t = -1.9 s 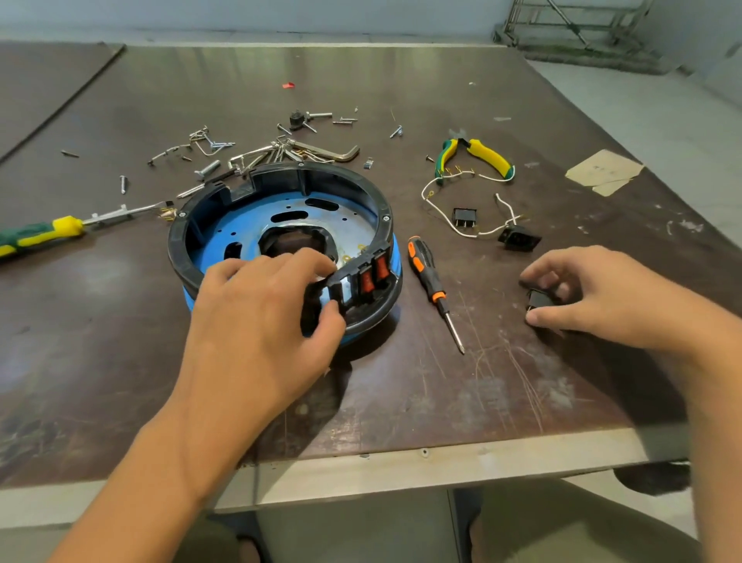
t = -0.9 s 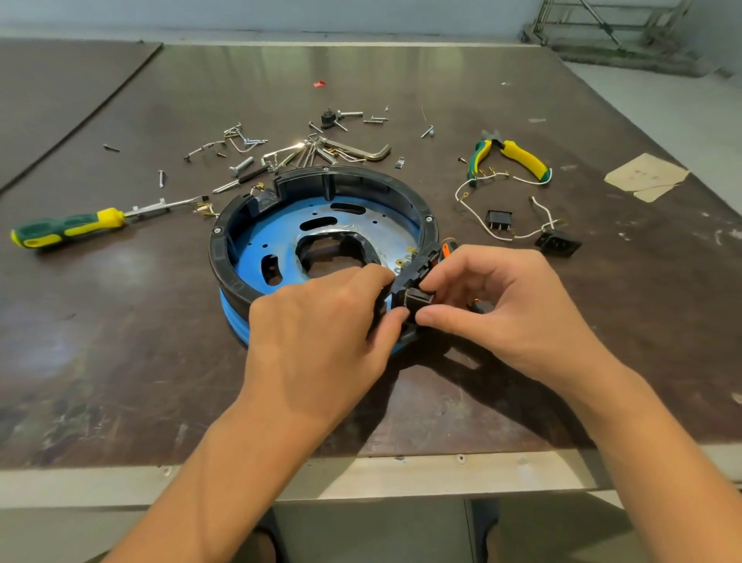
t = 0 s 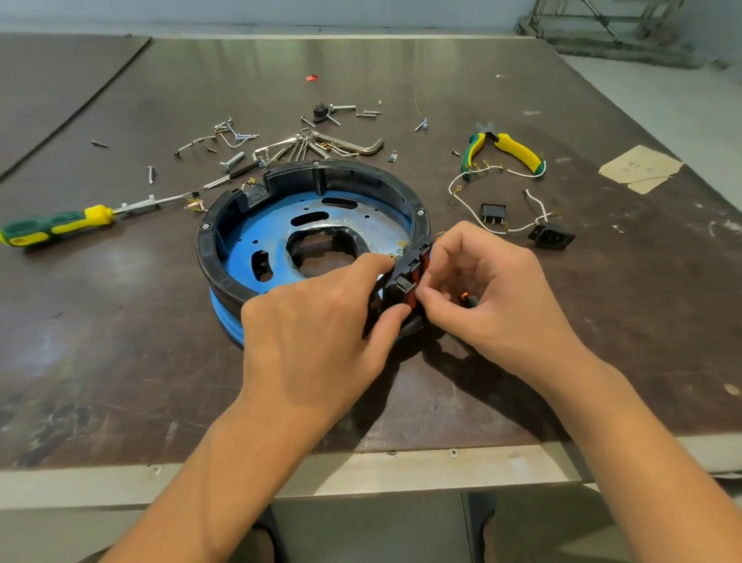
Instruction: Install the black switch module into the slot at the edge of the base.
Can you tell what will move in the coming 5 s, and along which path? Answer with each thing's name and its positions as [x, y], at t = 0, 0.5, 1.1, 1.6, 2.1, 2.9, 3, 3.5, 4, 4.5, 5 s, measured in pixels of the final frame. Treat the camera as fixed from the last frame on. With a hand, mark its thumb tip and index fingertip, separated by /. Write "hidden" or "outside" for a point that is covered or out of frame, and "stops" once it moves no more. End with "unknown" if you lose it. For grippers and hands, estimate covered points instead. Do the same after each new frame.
black switch with red rocker: [494, 211] [494, 211] [494, 211] [494, 211] [508, 233] [444, 258] [427, 279] [384, 291] stops
left hand: [409, 304]/[385, 265] [404, 304]/[384, 267] [398, 299]/[386, 264] [386, 306]/[381, 254] [386, 306]/[382, 261] [383, 316]/[384, 272] [382, 315]/[381, 275] [385, 319]/[375, 266] [393, 305]/[375, 264] stops
right hand: [420, 293]/[429, 277] [416, 295]/[428, 283] [418, 278]/[428, 273] [502, 252]/[489, 211] [498, 243]/[497, 219] [455, 278]/[449, 253] [438, 304]/[435, 278] [396, 314]/[402, 288] [388, 316]/[397, 290] [381, 311]/[402, 292] [374, 319]/[399, 285]

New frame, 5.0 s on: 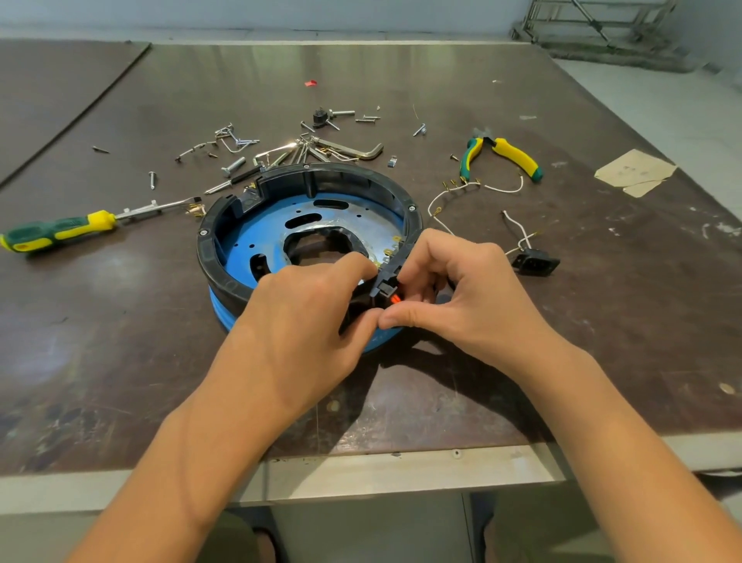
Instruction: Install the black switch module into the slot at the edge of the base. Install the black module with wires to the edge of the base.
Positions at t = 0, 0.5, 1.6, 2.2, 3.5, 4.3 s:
round blue and black base: [313, 253] [312, 254] [310, 254] [337, 255] [336, 252] [348, 257]
black switch with red rocker: hidden hidden [397, 282] hidden [347, 178] [338, 179]
black switch with red rocker: [387, 293] [387, 296] [383, 293] hidden [358, 175] [348, 174]
black socket module with white wires: [536, 262] [536, 262] [536, 262] [536, 262] [536, 262] [548, 216]
left hand: [395, 312]/[378, 271] [397, 304]/[383, 268] [371, 309]/[375, 264] [309, 333]/[311, 284] [390, 324]/[367, 285] [382, 331]/[366, 308]
right hand: [377, 322]/[402, 288] [400, 295]/[403, 292] [404, 297]/[418, 263] [417, 308]/[394, 274] [442, 284]/[412, 260] [566, 211]/[559, 198]

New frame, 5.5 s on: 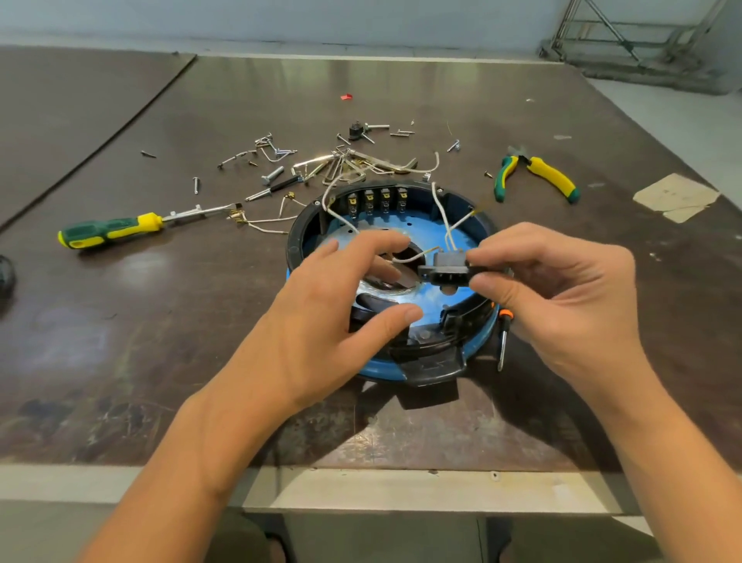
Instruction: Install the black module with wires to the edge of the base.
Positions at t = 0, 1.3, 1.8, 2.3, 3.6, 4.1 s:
black socket module with white wires: [450, 269] [425, 306] [424, 311] [425, 310] [451, 312] [449, 317]
left hand: [417, 307]/[409, 246] [405, 335]/[402, 307] [406, 338]/[396, 319] [409, 340]/[390, 328] [430, 322]/[436, 314] [424, 332]/[438, 308]
right hand: [469, 279]/[471, 256] [446, 304]/[440, 290] [451, 316]/[438, 298] [445, 329]/[443, 305] [444, 327]/[445, 285] [445, 327]/[452, 303]

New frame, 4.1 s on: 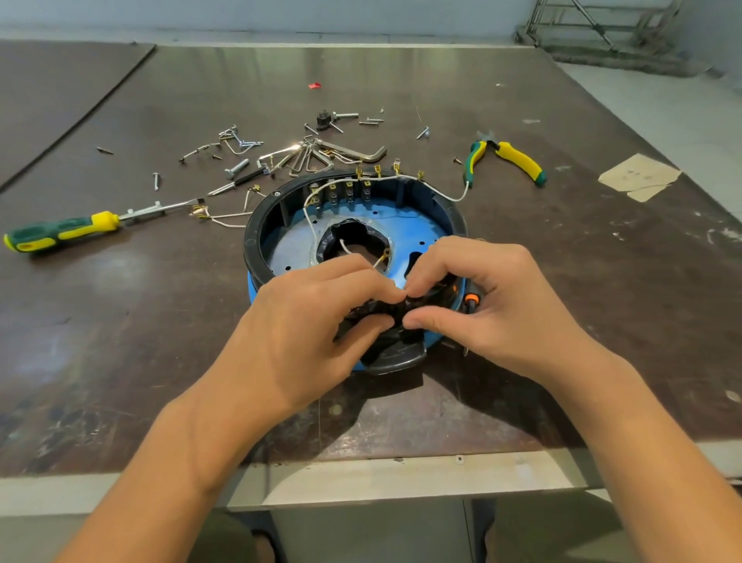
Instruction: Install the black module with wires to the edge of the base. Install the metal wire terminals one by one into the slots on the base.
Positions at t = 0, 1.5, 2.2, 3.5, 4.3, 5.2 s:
round blue and black base: [356, 262] [368, 266] [389, 281] [355, 295] [396, 336] [394, 329]
black switch with red rocker: [349, 188] [291, 211] hidden hidden [338, 239] [342, 233]
black switch with red rocker: [366, 187] [299, 201] hidden hidden [349, 232] [360, 225]
black socket module with white wires: [405, 304] hidden [468, 220] hidden hidden [499, 376]
left hand: [384, 321]/[398, 295] [422, 312]/[390, 315] [349, 362]/[335, 303] [294, 271]/[313, 252] [350, 336]/[305, 359] [318, 274]/[331, 266]
right hand: [406, 315]/[412, 290] [449, 311]/[417, 300] [518, 265]/[477, 263] [367, 342]/[372, 350] [416, 323]/[472, 339] [392, 288]/[433, 325]

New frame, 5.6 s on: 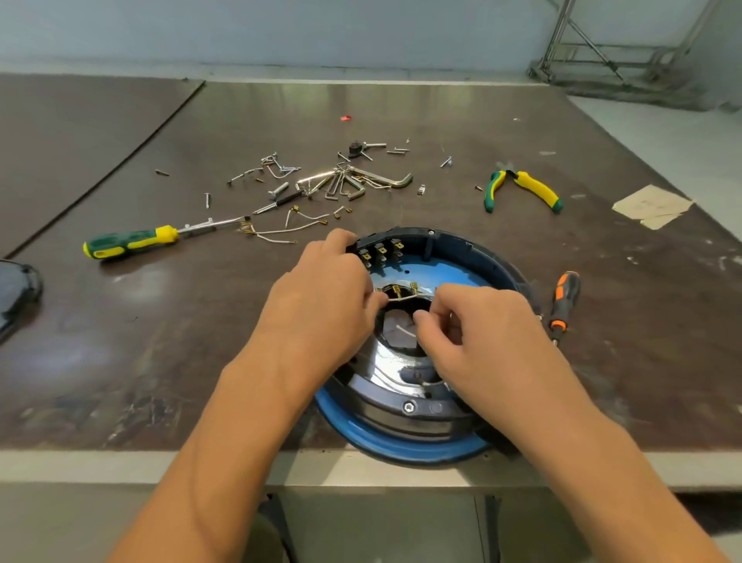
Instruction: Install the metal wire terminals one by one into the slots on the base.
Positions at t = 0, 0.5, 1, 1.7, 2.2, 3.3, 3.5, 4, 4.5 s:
black socket module with white wires: [512, 383] [499, 385] [499, 379] [493, 386] [493, 386] [501, 388] stops
left hand: [389, 285]/[372, 298] [356, 287]/[360, 295] [357, 293]/[361, 297] [358, 295]/[357, 293] [364, 287]/[352, 291] [364, 285]/[351, 295] [367, 282]/[351, 291] [379, 290]/[331, 228] [380, 287]/[347, 241]
right hand: [416, 308]/[441, 334] [397, 288]/[387, 263] [401, 293]/[401, 268] [388, 276]/[400, 278] [389, 265]/[399, 275] [394, 272]/[407, 279] [395, 272]/[406, 280] [395, 279]/[408, 285] [395, 287]/[406, 290]

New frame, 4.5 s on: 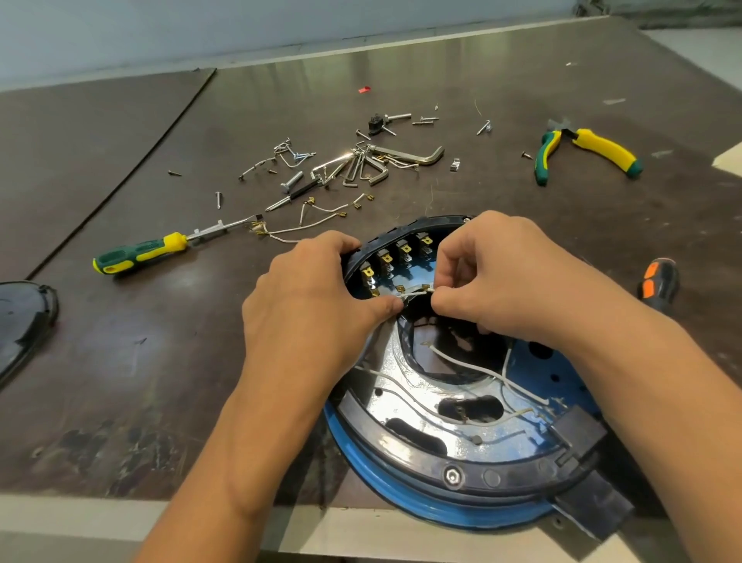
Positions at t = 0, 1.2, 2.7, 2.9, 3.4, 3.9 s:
right hand: [426, 295]/[440, 299] [421, 286]/[440, 292] [429, 278]/[438, 286] [431, 276]/[437, 283] [433, 277]/[440, 284] [433, 267]/[437, 275]

